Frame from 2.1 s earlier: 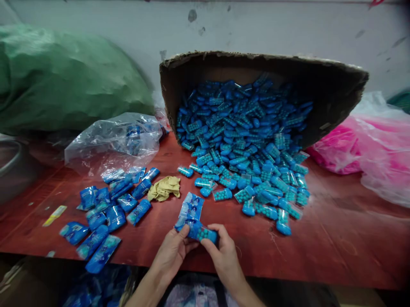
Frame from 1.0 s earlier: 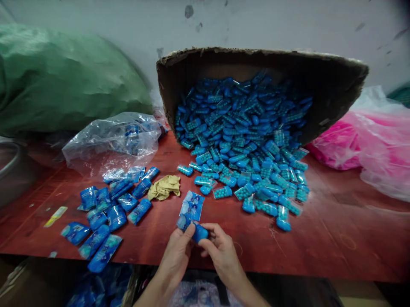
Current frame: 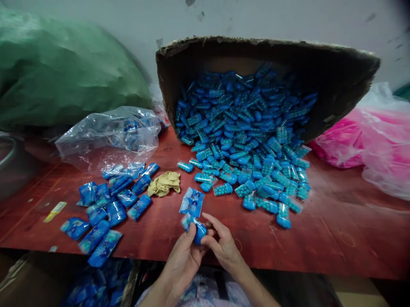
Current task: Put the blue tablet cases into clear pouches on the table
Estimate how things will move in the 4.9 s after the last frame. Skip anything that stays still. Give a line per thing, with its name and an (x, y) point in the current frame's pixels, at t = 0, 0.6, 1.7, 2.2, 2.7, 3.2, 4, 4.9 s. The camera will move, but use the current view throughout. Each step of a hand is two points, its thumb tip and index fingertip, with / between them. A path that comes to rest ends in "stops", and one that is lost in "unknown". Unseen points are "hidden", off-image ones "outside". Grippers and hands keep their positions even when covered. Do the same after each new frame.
blue tablet case: (223, 189) (223, 189) (223, 189) (223, 189) (223, 189) (223, 189) (223, 189) (208, 218)
blue printed plastic pouch: (192, 202) (190, 204) (187, 218) (190, 222) (190, 220) (192, 221) (193, 222) (184, 217)
left hand: (194, 222)/(203, 223) (178, 217)/(181, 213) (189, 217)/(190, 218) (194, 217)/(194, 221) (194, 220)/(195, 222) (196, 220)/(197, 223) (196, 219)/(197, 224) (188, 214)/(187, 220)
right hand: (201, 238)/(200, 216) (197, 208)/(197, 207) (195, 217)/(194, 217) (198, 216)/(197, 226) (196, 218)/(198, 224) (197, 218)/(199, 226) (203, 211)/(202, 222) (208, 223)/(208, 213)

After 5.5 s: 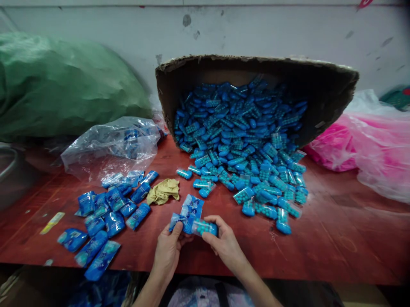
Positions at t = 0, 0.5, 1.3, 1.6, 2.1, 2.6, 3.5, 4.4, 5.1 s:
blue tablet case: (204, 228) (199, 231) (194, 237) (194, 242) (197, 240) (194, 234) (196, 236) (191, 230) (137, 215)
blue printed plastic pouch: (183, 224) (182, 224) (191, 233) (192, 237) (194, 238) (193, 233) (194, 234) (189, 229) (137, 215)
left hand: (184, 222)/(184, 226) (189, 222)/(190, 222) (192, 225)/(195, 228) (195, 236)/(201, 231) (197, 236)/(203, 234) (196, 229)/(202, 227) (196, 231)/(200, 225) (195, 229)/(199, 231) (168, 194)/(163, 184)
right hand: (204, 233)/(204, 222) (200, 239)/(198, 223) (199, 248)/(195, 231) (197, 263)/(195, 224) (204, 248)/(196, 226) (198, 246)/(197, 222) (200, 244)/(201, 221) (195, 241)/(192, 227) (200, 232)/(195, 227)

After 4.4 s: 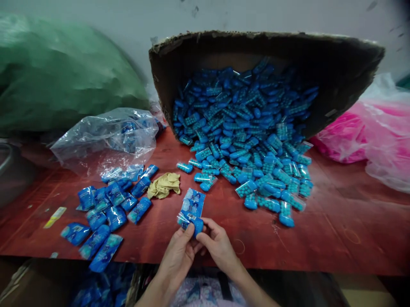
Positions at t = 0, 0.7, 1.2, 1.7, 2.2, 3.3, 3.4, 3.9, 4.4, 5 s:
blue tablet case: (192, 224) (138, 210) stops
blue printed plastic pouch: (190, 223) (138, 210) stops
crumpled yellow rag: (165, 185) (168, 183) (167, 187) (164, 172) (158, 177) (158, 177) (158, 177) (158, 177) (161, 174) (159, 178)
stack of blue printed pouches: (193, 203) (193, 203) (194, 203) (191, 204) (190, 200) (186, 200) (185, 200) (186, 196) stops
left hand: (196, 224)/(200, 225) (168, 189)/(163, 178) (179, 201)/(179, 188) (163, 179)/(165, 170) (186, 202)/(186, 193) (183, 191)/(190, 197) (183, 192)/(190, 198) (181, 194)/(181, 187) (170, 184)/(165, 184) unknown
right hand: (196, 235)/(193, 222) (202, 226)/(197, 222) (197, 211)/(196, 202) (192, 210)/(194, 201) (192, 201)/(196, 197) (183, 193)/(183, 196) (187, 191)/(185, 194) (187, 195)/(184, 188) (196, 197)/(192, 192) (195, 210)/(195, 210)

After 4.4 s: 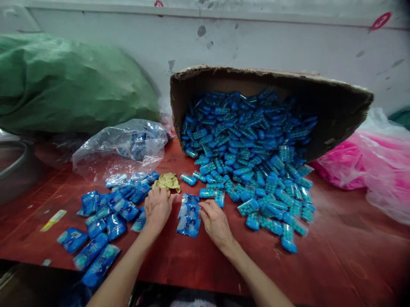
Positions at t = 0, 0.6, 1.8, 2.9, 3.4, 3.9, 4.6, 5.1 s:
blue printed plastic pouch: (188, 226) (190, 221) (187, 227) (184, 237) stops
blue tablet case: (220, 199) (220, 199) hidden (208, 250) (207, 249) (201, 259) (205, 260) (207, 255)
blue tablet case: (208, 193) (208, 193) (217, 200) (207, 198) stops
right hand: (200, 211)/(196, 206) (197, 225)/(197, 225) (209, 207)/(213, 201) (211, 246)/(213, 237) (209, 249)/(211, 238) (203, 256)/(205, 246) (204, 252)/(205, 246) (205, 250)/(205, 245)

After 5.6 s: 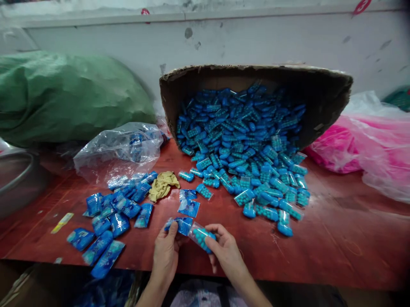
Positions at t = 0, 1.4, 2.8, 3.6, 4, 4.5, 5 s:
blue printed plastic pouch: (179, 226) (181, 225) (194, 230) (195, 232) (130, 213) hidden hidden
blue tablet case: (202, 237) (202, 237) (198, 233) (197, 234) (130, 213) hidden hidden
left hand: (177, 222)/(179, 222) (180, 222)/(180, 222) (194, 228)/(197, 228) (197, 231)/(203, 235) (122, 219)/(142, 210) (180, 220)/(180, 219) (180, 220)/(180, 219)
right hand: (204, 235)/(204, 232) (204, 235)/(204, 231) (200, 249)/(198, 222) (203, 240)/(197, 224) (202, 232)/(198, 223) (195, 205)/(193, 205) (192, 209)/(193, 205)

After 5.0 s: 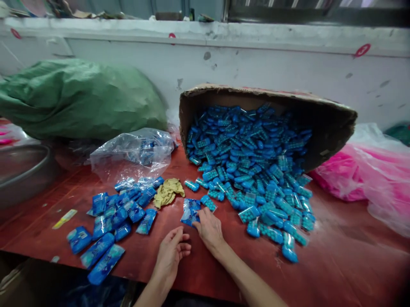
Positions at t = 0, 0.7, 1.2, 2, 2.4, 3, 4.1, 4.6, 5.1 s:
blue tablet case: (192, 185) (188, 184) (208, 198) stops
blue tablet case: (208, 203) (208, 203) (208, 203) (208, 203) (208, 203) (208, 203) (208, 203) (208, 203) (220, 214)
blue printed plastic pouch: (190, 216) (190, 215) (190, 215) (190, 214) (189, 214) (188, 214) (191, 233) (191, 235) (190, 237)
left hand: (183, 230)/(183, 230) (186, 228)/(184, 229) (182, 228)/(181, 227) (180, 229)/(179, 228) (178, 229)/(178, 228) (184, 227)/(183, 227) (193, 231)/(192, 233) (194, 231)/(193, 236) (187, 233)/(185, 243)
right hand: (195, 220)/(196, 216) (188, 188)/(185, 182) (207, 207)/(202, 199) (198, 215)/(197, 218) (194, 221)/(195, 221) (194, 220)/(193, 224) (193, 230)/(195, 236) (200, 225)/(200, 237) (216, 218)/(215, 206)

